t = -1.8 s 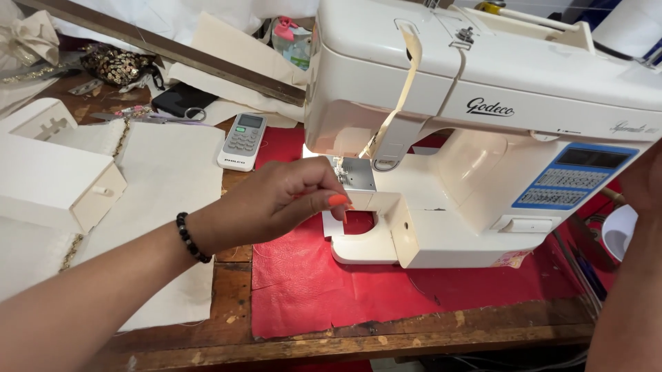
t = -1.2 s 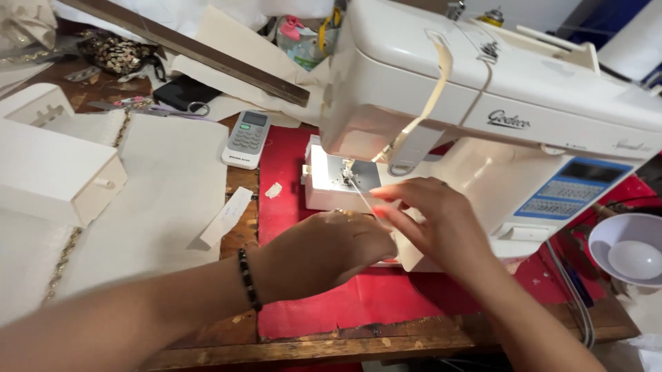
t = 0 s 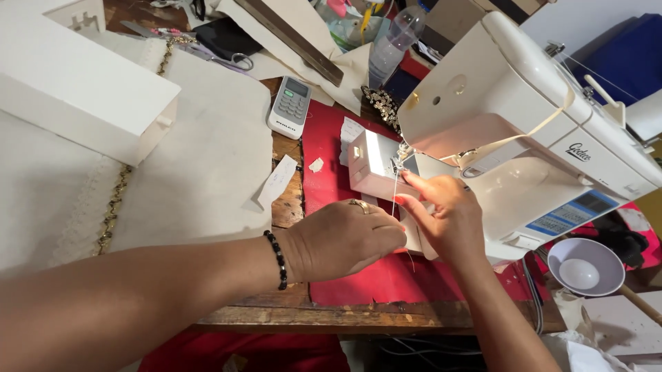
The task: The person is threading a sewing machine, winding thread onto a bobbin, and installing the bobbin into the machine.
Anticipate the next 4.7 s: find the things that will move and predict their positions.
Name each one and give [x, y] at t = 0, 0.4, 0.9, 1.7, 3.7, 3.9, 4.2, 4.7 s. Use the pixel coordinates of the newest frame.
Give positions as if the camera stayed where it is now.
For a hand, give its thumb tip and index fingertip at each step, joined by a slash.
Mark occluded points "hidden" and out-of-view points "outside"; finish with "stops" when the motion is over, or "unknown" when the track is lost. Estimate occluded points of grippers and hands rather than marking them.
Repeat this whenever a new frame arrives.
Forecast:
white plastic sewing machine extension table: [88, 88] [88, 88] [88, 88] [88, 88] [88, 88] [88, 88] [184, 94] [414, 226]
white sewing thread: [395, 196] [392, 194] [410, 203] [426, 219] hidden hidden hidden hidden
left hand: [392, 245]/[392, 240] [396, 240]/[389, 238] [405, 240]/[415, 233] [427, 231]/[424, 242] [110, 29]/outside [63, 129]/[129, 46] [174, 160]/[224, 25] [409, 269]/[443, 209]
right hand: [399, 200]/[403, 176] [408, 191]/[412, 176] [416, 197]/[414, 191] [425, 195]/[418, 185] unknown

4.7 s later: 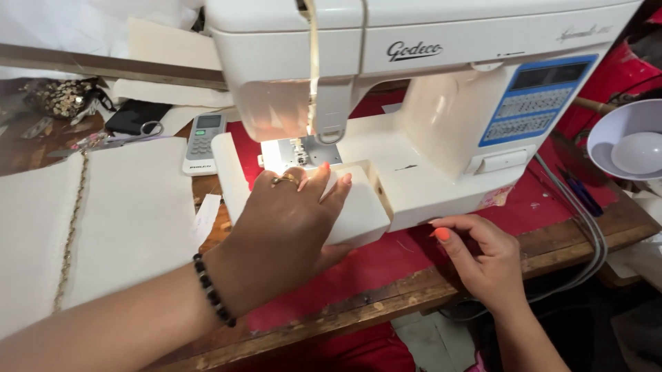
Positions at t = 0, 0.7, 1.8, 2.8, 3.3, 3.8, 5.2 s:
white plastic sewing machine extension table: [336, 207] [335, 204] [324, 199] stops
white paper strip: [206, 217] [206, 217] [206, 217] [209, 222] [101, 96] [77, 134] [77, 134]
left hand: [346, 253]/[343, 179] [350, 243]/[353, 178] [272, 178]/[266, 135] [196, 235]/[192, 222] [113, 114]/[98, 108] [215, 171]/[224, 176] [204, 175]/[220, 170]
right hand: [442, 232]/[436, 225] [441, 242]/[433, 236] [375, 278]/[387, 177] [346, 234]/[351, 183] stops

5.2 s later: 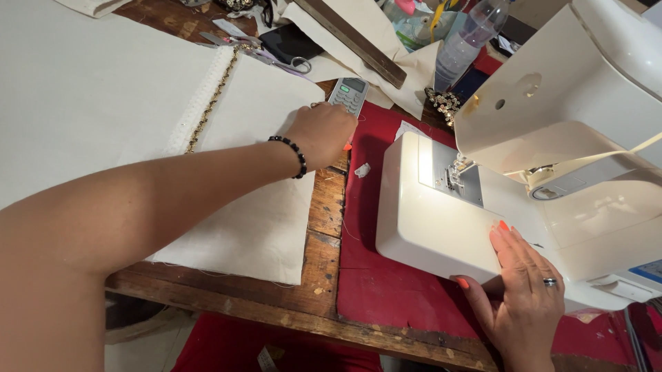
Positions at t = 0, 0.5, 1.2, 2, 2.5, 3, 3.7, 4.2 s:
left hand: [326, 138]/[341, 141] [325, 125]/[333, 130] [319, 135]/[326, 128] [324, 159]/[334, 145] [329, 165]/[339, 150] [314, 155]/[331, 142] [317, 139]/[333, 134] [316, 139]/[334, 133]
right hand: [461, 274]/[496, 236] [388, 220]/[375, 221] [348, 177]/[351, 172] [344, 171]/[356, 168] [343, 166]/[352, 163] [333, 195]/[340, 182] [360, 219]/[353, 195] [346, 205]/[348, 208]

